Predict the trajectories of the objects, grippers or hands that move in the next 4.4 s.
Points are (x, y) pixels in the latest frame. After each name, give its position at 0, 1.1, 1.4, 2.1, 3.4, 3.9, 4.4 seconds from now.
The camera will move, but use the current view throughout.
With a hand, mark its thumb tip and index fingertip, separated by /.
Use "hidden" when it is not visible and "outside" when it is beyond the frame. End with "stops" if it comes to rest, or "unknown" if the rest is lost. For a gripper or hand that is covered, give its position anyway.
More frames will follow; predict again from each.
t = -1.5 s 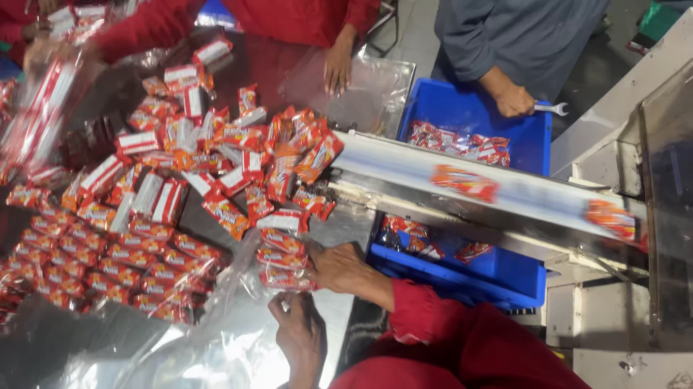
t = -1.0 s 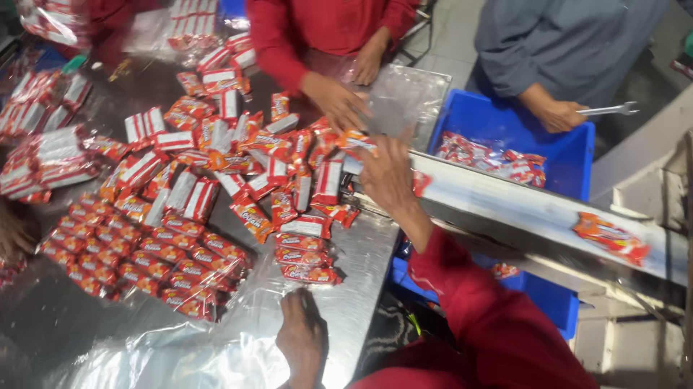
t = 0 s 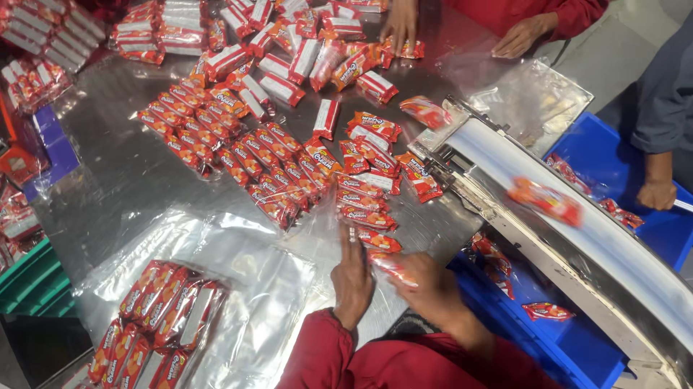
clear plastic bag of biscuit packets: (357, 221) (392, 227) (378, 228) (381, 227) (401, 214) (407, 220) (355, 213)
pair of red biscuit packets: (386, 257) (333, 225) stops
bunch of red biscuit packets: hidden hidden (454, 137) (450, 206) (390, 217) stops
pair of red biscuit packets: hidden hidden hidden hidden (463, 160) (464, 175) (390, 258)
left hand: (366, 258)/(353, 223) (374, 279)/(378, 237) (372, 247)/(375, 225) (377, 267)/(378, 223) (391, 275)/(392, 253) (394, 271)/(395, 249) (379, 281)/(377, 238)
right hand: (391, 273)/(395, 248) (429, 238)/(427, 224) (462, 155)/(463, 134) (451, 226)/(454, 193) (470, 181)/(484, 154) (454, 189)/(470, 160) (383, 266)/(399, 237)

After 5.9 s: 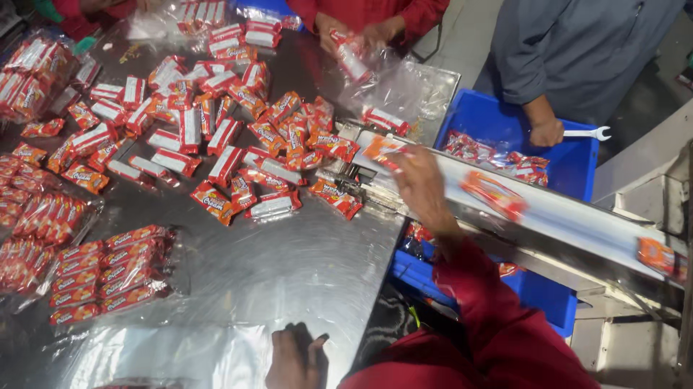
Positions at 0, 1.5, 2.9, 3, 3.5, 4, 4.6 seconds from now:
clear plastic bag of biscuit packets: hidden (296, 313) (325, 243) (323, 245) (275, 261) (283, 276) (274, 282)
bunch of red biscuit packets: (390, 153) (317, 297) (324, 234) (324, 234) (251, 245) (245, 253) (245, 253)
pair of red biscuit packets: hidden hidden (361, 270) (347, 262) (251, 281) (240, 292) (240, 292)
bunch of red biscuit packets: hidden hidden hidden hidden hidden (357, 126) (355, 156)
left hand: (316, 338)/(301, 328) (315, 325)/(296, 286) (340, 300)/(326, 269) (350, 303)/(328, 265) (335, 303)/(331, 264) (325, 314)/(309, 269) (315, 303)/(302, 275)
right hand: (395, 171)/(392, 153) (326, 305)/(320, 275) (364, 268)/(350, 246) (348, 270)/(352, 249) (295, 300)/(279, 264) (365, 152)/(359, 132) (368, 174)/(371, 137)

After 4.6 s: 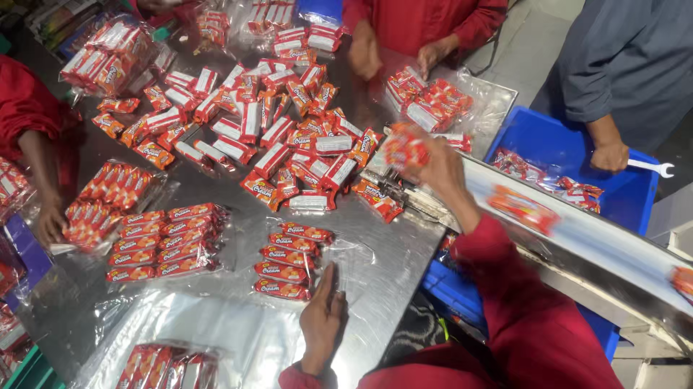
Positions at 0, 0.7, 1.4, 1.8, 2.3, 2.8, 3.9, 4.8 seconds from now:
clear plastic bag of biscuit packets: (309, 263) (316, 247) (317, 242) (305, 235) (296, 244) (188, 216) stops
bunch of red biscuit packets: (406, 149) (346, 235) (336, 232) (336, 232) (336, 232) hidden hidden hidden
pair of red biscuit packets: hidden hidden (401, 172) (341, 264) (325, 265) hidden hidden hidden
bunch of red biscuit packets: hidden hidden hidden hidden hidden (300, 207) (509, 166) (440, 130)
left hand: (339, 290)/(329, 262) (364, 275)/(356, 242) (353, 297)/(356, 264) (356, 300)/(341, 255) (338, 313)/(324, 281) (291, 331)/(286, 331) (287, 332)/(282, 328) (293, 337)/(283, 325)
right hand: (405, 171)/(413, 134) (362, 243)/(367, 225) (398, 183)/(404, 165) (353, 273)/(361, 250) (345, 267)/(353, 230) (317, 225)/(309, 211) (473, 192)/(483, 160) (423, 173)/(435, 128)

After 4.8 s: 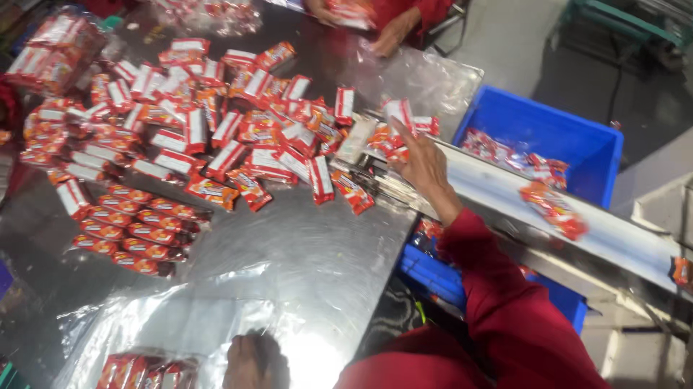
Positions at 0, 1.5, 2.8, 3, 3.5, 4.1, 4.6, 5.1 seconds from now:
clear plastic bag of biscuit packets: hidden (294, 263) (333, 254) (336, 249) (333, 246) (291, 247) (299, 249) (305, 251)
bunch of red biscuit packets: (392, 132) (310, 258) (277, 217) stops
pair of red biscuit packets: hidden hidden (450, 149) (406, 139) (341, 259) (261, 255) stops
bunch of red biscuit packets: hidden hidden hidden hidden hidden hidden (354, 134) (352, 148)
left hand: (270, 344)/(261, 332) (321, 296)/(320, 284) (349, 314)/(337, 274) (353, 299)/(349, 276) (360, 301)/(348, 259) (316, 303)/(304, 257) (324, 313)/(316, 267) (327, 308)/(322, 269)
right hand: (389, 171)/(398, 125) (323, 278)/(325, 240) (439, 181)/(442, 162) (409, 171)/(411, 145) (357, 285)/(356, 253) (356, 271)/(341, 256) (368, 158)/(357, 125) (360, 174)/(364, 131)

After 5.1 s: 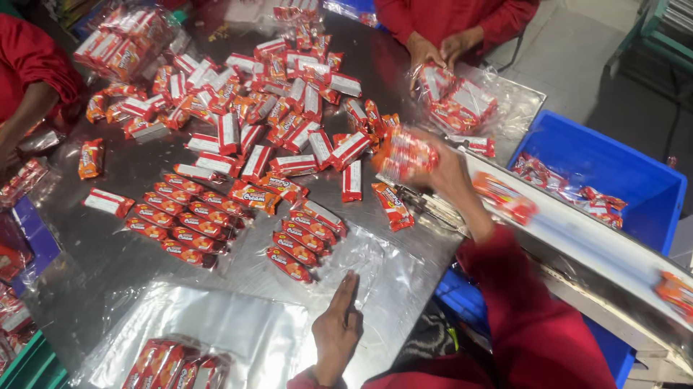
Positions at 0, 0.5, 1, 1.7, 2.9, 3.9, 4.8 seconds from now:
clear plastic bag of biscuit packets: (336, 251) (348, 259) (358, 240) (363, 238) (250, 245) stops
bunch of red biscuit packets: (405, 153) (363, 268) (378, 240) (378, 240) hidden hidden hidden
pair of red biscuit packets: hidden hidden (543, 217) (395, 288) (250, 274) hidden hidden
bunch of red biscuit packets: hidden hidden hidden hidden (389, 215) (507, 133) (371, 273)
left hand: (352, 312)/(352, 272) (383, 315)/(388, 271) (373, 291)/(367, 287) (376, 298)/(359, 263) (365, 297)/(354, 285) (363, 298)/(361, 293) (344, 287)/(343, 278)
right hand: (406, 180)/(417, 135) (366, 284)/(382, 240) (487, 210)/(508, 179) (404, 294)/(401, 259) (386, 242)/(385, 216) (461, 159)/(464, 121) (356, 293)/(376, 247)

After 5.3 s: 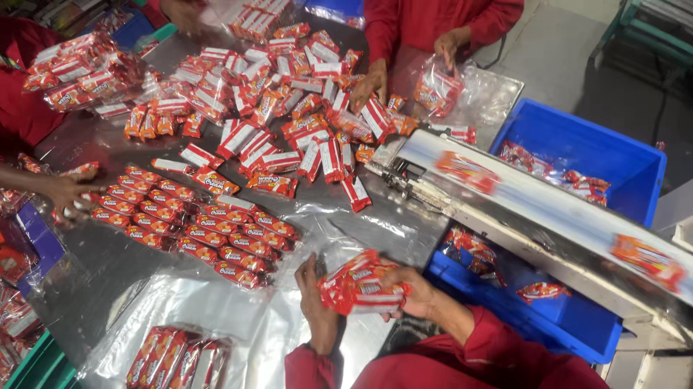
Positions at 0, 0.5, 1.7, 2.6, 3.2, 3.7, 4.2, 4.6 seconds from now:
clear plastic bag of biscuit packets: (336, 259) (337, 239) (337, 245) (315, 249) (325, 251) (343, 238) (332, 246) (336, 237)
bunch of red biscuit packets: (363, 285) (371, 232) (337, 213) stops
pair of red biscuit packets: hidden hidden (359, 266) (338, 236) stops
bunch of red biscuit packets: hidden hidden hidden hidden (464, 164) (429, 259) (368, 233) (368, 233)
left hand: (339, 282)/(313, 260) (367, 291)/(368, 268) (361, 291)/(347, 249) (342, 302)/(343, 259) (347, 289)/(344, 253) (359, 287)/(352, 246) (367, 268)/(362, 237) (369, 287)/(369, 269)
right hand: (370, 280)/(366, 248) (358, 259)/(374, 235) (364, 286)/(361, 257) (400, 286)/(388, 268) (460, 196)/(460, 168) (435, 284)/(407, 242) (394, 215)/(398, 192) (414, 153)/(418, 123)

